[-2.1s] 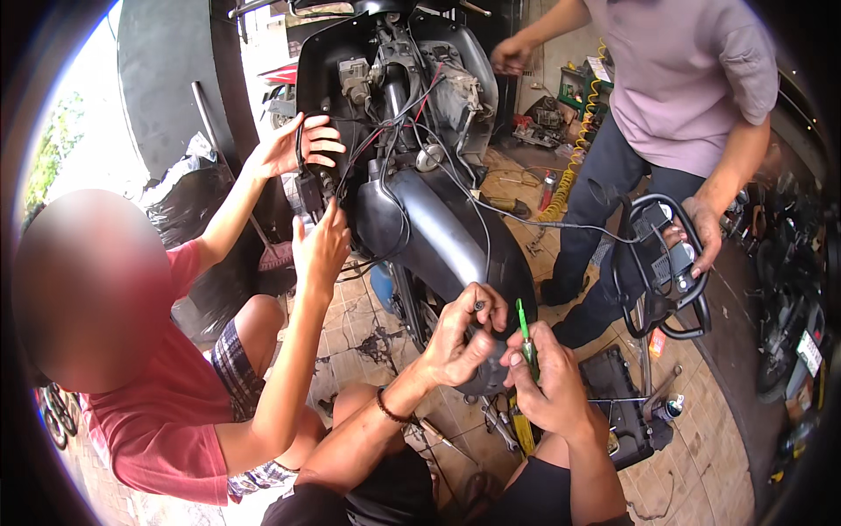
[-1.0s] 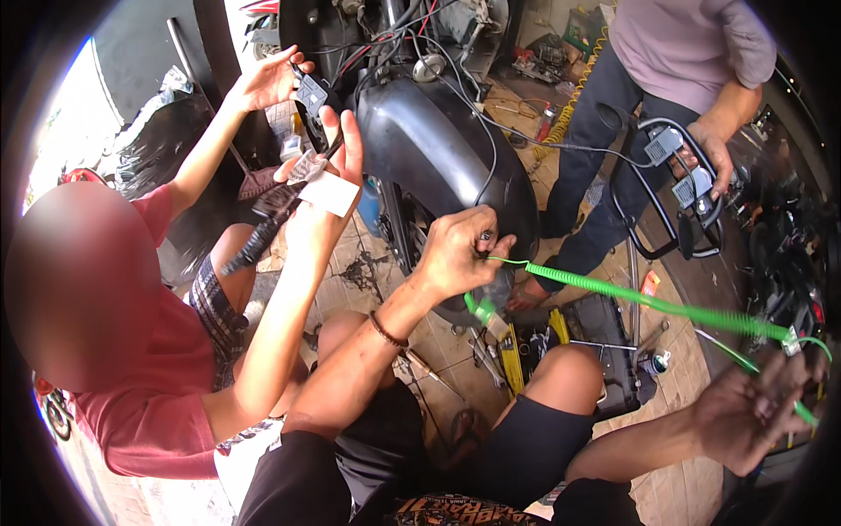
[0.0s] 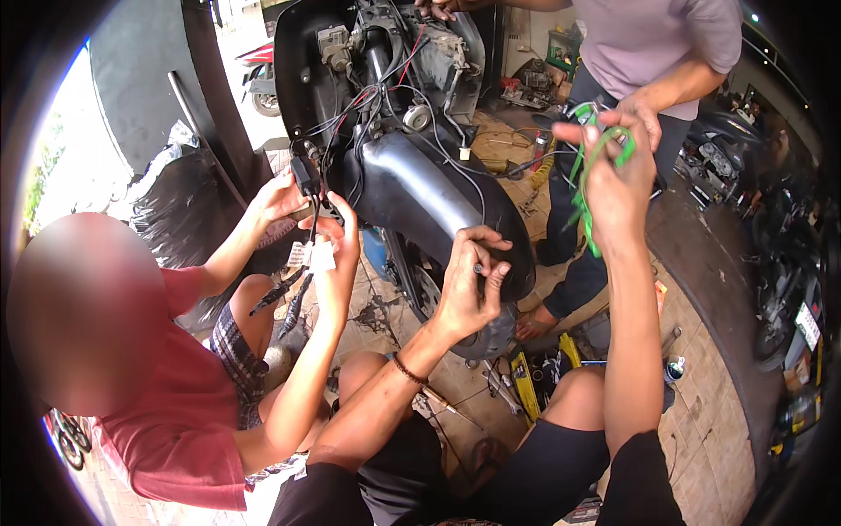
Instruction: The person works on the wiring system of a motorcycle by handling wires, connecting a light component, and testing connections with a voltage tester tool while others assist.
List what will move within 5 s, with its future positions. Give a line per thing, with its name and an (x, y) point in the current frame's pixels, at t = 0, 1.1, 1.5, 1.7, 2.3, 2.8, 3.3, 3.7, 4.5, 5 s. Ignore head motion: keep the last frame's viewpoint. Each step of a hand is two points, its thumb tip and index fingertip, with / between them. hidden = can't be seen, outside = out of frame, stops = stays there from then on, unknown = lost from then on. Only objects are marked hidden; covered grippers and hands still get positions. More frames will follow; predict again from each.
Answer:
green voltage tester with coiled lead: (607, 147) (497, 91) (506, 95) (506, 90) (558, 74) (677, 479) (560, 284) (546, 140) (480, 38) (473, 35)
black cable with round connector: (480, 268) (468, 250) (479, 252) (485, 249) (456, 243) (433, 228) (429, 231) (448, 232) (496, 234) (510, 251)
left hand: (510, 267)/(487, 270) (480, 253)/(475, 258) (487, 254)/(484, 259) (490, 254)/(487, 259) (464, 246)/(465, 257) (438, 232)/(445, 246) (434, 236)/(442, 248) (460, 236)/(465, 241) (499, 235)/(492, 234) (510, 247)/(500, 242)
right hand: (585, 128)/(580, 122) (484, 68)/(482, 73) (494, 67)/(491, 73) (492, 66)/(490, 71) (513, 60)/(507, 40) outside (559, 301)/(542, 220) (582, 144)/(577, 122) (483, 36)/(497, 36) (476, 40)/(492, 37)

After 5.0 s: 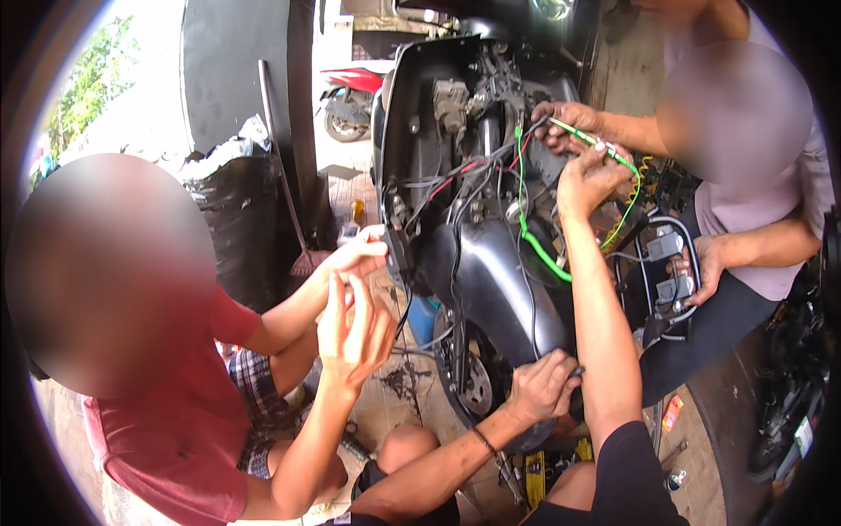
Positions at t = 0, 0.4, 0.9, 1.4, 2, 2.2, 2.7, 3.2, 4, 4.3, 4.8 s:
green voltage tester with coiled lead: (590, 139) (593, 146) (573, 138) (555, 142) (548, 143) (545, 144) (537, 148) (539, 146) (574, 189) (642, 349) (646, 419)
black cable with round connector: (577, 372) (574, 378) (574, 380) (576, 380) (576, 379) (575, 380) (573, 382) (574, 381) (568, 377) (566, 359) (546, 377)
left hand: (577, 368)/(570, 362) (578, 376)/(572, 370) (577, 378)/(571, 373) (578, 381)/(572, 374) (576, 379)/(569, 374) (575, 379)/(568, 374) (573, 380)/(566, 375) (572, 380)/(566, 376) (568, 377)/(565, 370) (560, 364)/(564, 354) (551, 380)/(557, 368)
right hand: (591, 146)/(607, 147) (591, 146)/(604, 146) (565, 136)/(572, 131) (554, 145)/(555, 136) (544, 151)/(544, 139) (542, 156)/(540, 145) (526, 169)/(530, 156) (533, 167)/(534, 155) (572, 199)/(587, 195) (619, 328)/(652, 326) (604, 399)/(633, 394)

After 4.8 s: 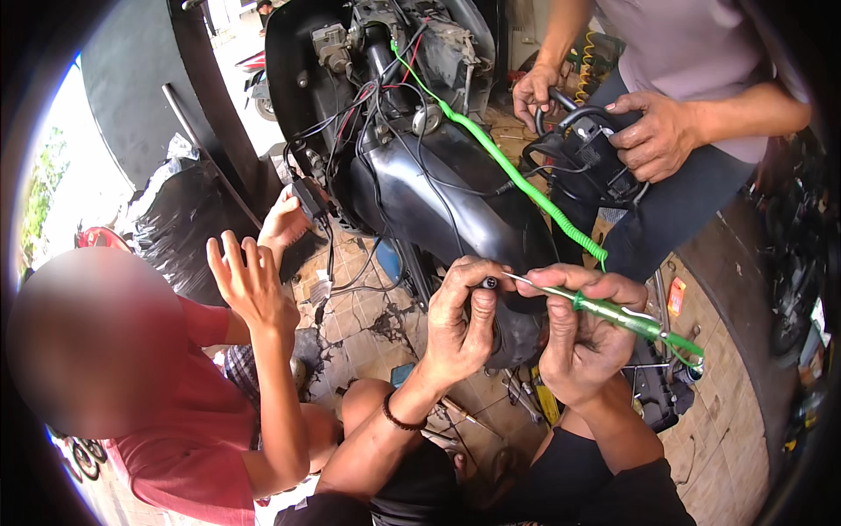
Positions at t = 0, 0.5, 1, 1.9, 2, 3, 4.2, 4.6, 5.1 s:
green voltage tester with coiled lead: (615, 313) (620, 311) (620, 325) (615, 313) (612, 313) (591, 318) (605, 317) (597, 314) (595, 318)
black cable with round connector: (489, 283) (488, 302) (493, 301) (492, 295) (489, 293) (495, 298) (510, 296) (506, 294) (503, 293)
left hand: (494, 285)/(500, 270) (496, 300)/(492, 294) (501, 300)/(495, 293) (501, 293)/(495, 285) (501, 293)/(495, 284) (503, 295)/(501, 291) (511, 297)/(516, 284) (507, 294)/(513, 282) (503, 293)/(508, 282)
right hand: (554, 296)/(589, 283) (549, 312)/(583, 283) (545, 320)/(582, 294) (542, 310)/(579, 290) (541, 310)/(578, 290) (535, 323)/(554, 302) (549, 322)/(572, 296) (541, 321)/(565, 294) (536, 323)/(560, 297)

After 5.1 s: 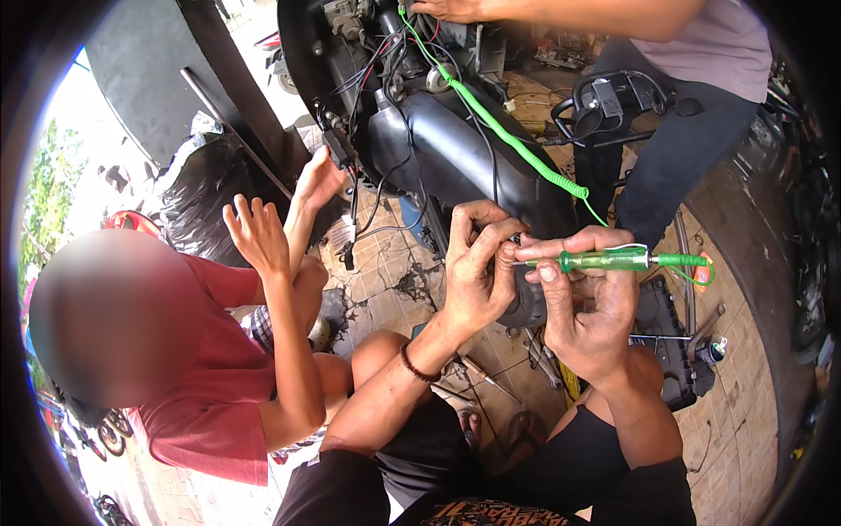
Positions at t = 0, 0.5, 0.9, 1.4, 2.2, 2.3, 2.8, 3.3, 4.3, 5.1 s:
green voltage tester with coiled lead: (605, 260) (603, 262) (599, 262) (600, 261) (601, 260) (612, 259) (629, 243) (591, 247) (636, 244) (636, 249)
right hand: (544, 264)/(566, 235) (543, 264)/(560, 240) (542, 263)/(555, 242) (542, 264)/(566, 238) (543, 265)/(566, 239) (551, 261)/(572, 236) (578, 249)/(593, 223) (584, 242)/(579, 218) (588, 237)/(610, 215) (570, 239)/(610, 215)

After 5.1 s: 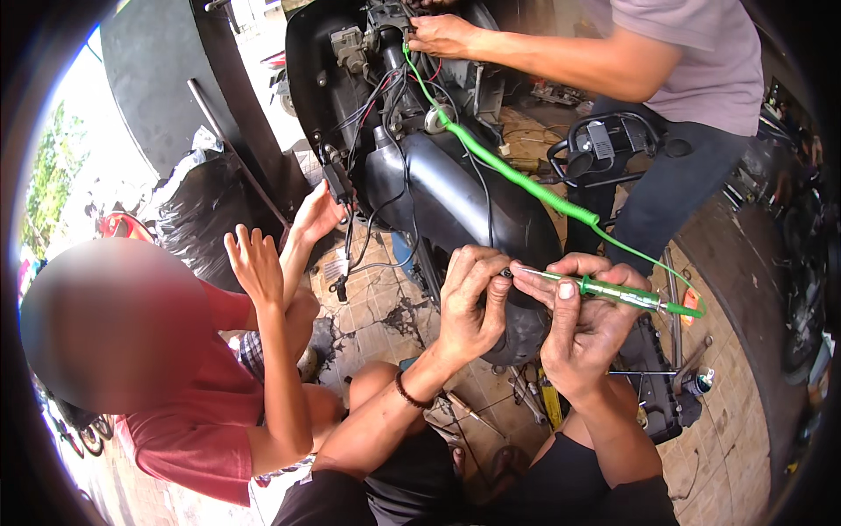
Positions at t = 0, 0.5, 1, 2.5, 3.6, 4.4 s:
green voltage tester with coiled lead: (619, 293) (610, 289) (605, 285) hidden (590, 295) (597, 288)

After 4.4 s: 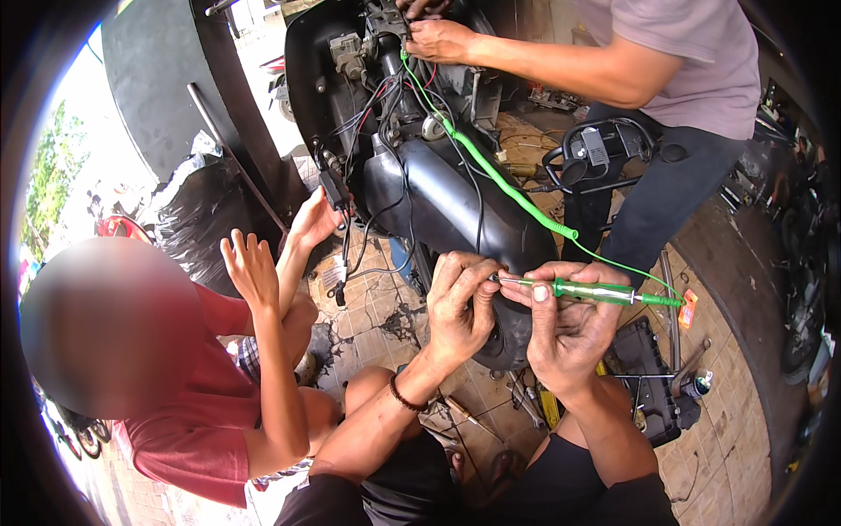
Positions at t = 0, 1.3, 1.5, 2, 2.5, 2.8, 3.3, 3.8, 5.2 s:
green voltage tester with coiled lead: (593, 292) (594, 294) (594, 298) (588, 296) (588, 294) (591, 293) (593, 293) (599, 298) (610, 289)
black cable with round connector: (494, 277) (496, 276) (496, 275) (498, 281) (497, 280) (498, 278) (497, 279) (498, 280) (511, 273)
right hand: (533, 289)/(571, 267) (536, 289)/(575, 266) (537, 290)/(576, 267) (534, 293)/(565, 274) (533, 292)/(566, 273) (537, 288)/(564, 268) (538, 289)/(562, 269) (541, 293)/(574, 272) (558, 275)/(592, 261)

